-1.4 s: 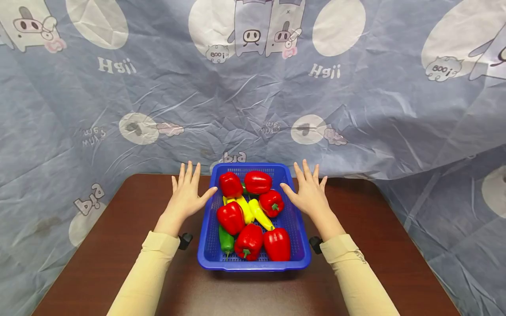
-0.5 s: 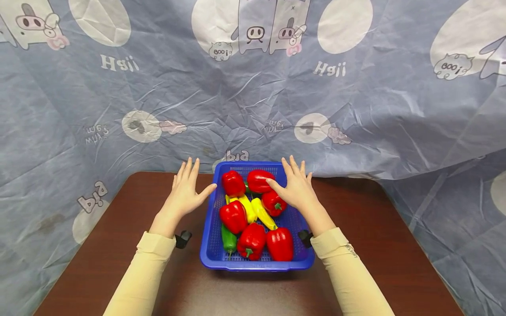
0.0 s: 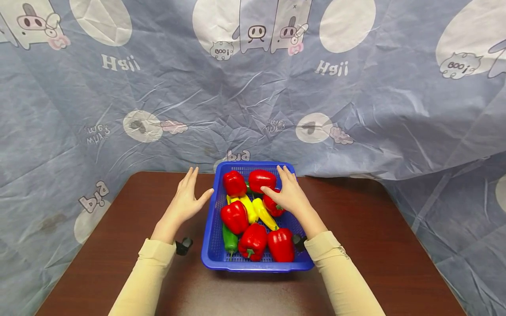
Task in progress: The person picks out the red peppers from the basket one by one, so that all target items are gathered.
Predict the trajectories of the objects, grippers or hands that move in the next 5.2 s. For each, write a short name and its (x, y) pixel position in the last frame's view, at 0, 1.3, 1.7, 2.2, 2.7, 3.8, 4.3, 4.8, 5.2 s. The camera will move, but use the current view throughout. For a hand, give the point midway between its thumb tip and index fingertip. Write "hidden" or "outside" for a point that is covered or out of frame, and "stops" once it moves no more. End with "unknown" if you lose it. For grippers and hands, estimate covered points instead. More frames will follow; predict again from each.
red bell pepper: (273, 205) (271, 201) (272, 201) (272, 201) (279, 195) (325, 199) (327, 209) stops
left hand: (210, 179) (221, 200) stops
right hand: (276, 177) (276, 197) (278, 199) (278, 201) (287, 190) (338, 198) (339, 209) stops

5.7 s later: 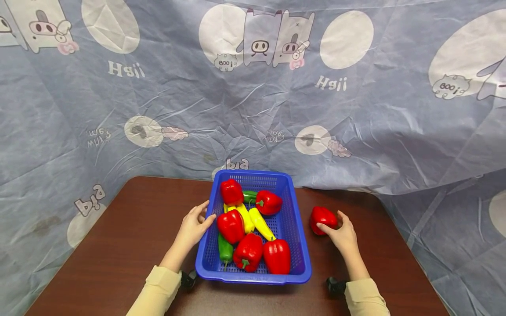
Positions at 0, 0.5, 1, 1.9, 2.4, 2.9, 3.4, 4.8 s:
red bell pepper: (269, 203) (269, 203) (269, 203) (269, 203) (255, 197) (255, 195) (254, 193) (260, 185)
right hand: (336, 218) (338, 194) (311, 176) (277, 190) (272, 196) stops

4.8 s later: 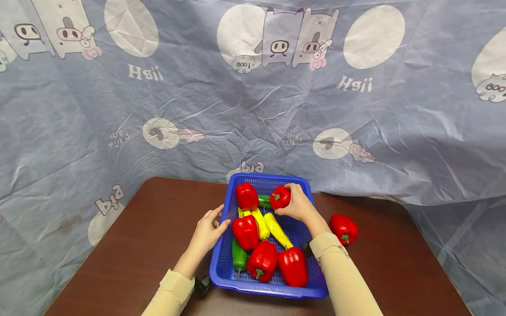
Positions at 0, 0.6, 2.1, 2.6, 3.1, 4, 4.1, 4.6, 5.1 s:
red bell pepper: (281, 197) (290, 186) (376, 208) (378, 224) (372, 231) (368, 232) stops
right hand: (287, 199) (297, 185) (385, 204) (390, 219) (385, 226) (382, 225) (382, 222) (371, 203) (351, 183)

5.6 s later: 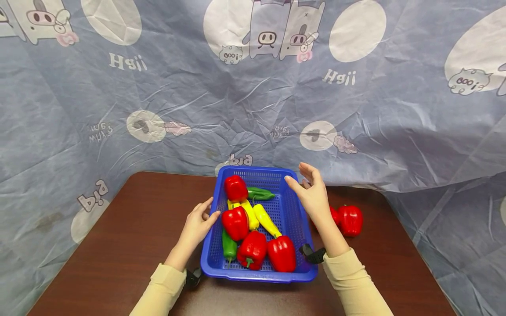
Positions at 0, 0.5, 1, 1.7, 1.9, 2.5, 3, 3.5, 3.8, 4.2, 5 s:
red bell pepper: (236, 223) (236, 223) (236, 223) (236, 224) (235, 223) (235, 222) (240, 205) (265, 192) (288, 190) (315, 194) (340, 224)
right hand: (300, 171) (263, 186) (250, 196) (241, 211) (241, 213) (242, 214) (248, 199) (275, 185) (300, 184) (328, 188) (353, 218)

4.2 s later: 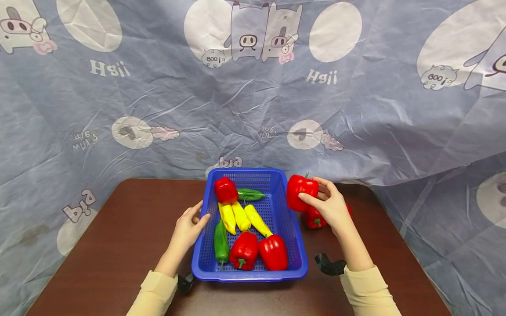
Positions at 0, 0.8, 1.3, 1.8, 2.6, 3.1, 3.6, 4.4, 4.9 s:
red bell pepper: (301, 192) (327, 219) (331, 232) (331, 236) (329, 237) (327, 237) stops
right hand: (314, 185) (339, 213) (343, 227) (344, 232) (343, 233) (342, 235) (348, 227) (321, 196) (303, 182)

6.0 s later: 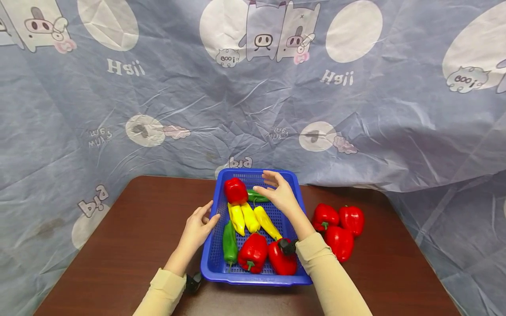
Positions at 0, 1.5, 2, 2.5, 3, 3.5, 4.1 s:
red bell pepper: (236, 191) (236, 191) (235, 192) (234, 194) (240, 189) (256, 180) (290, 170)
right hand: (265, 179) (244, 187) (243, 190) (242, 193) (249, 188) (265, 177) (303, 169)

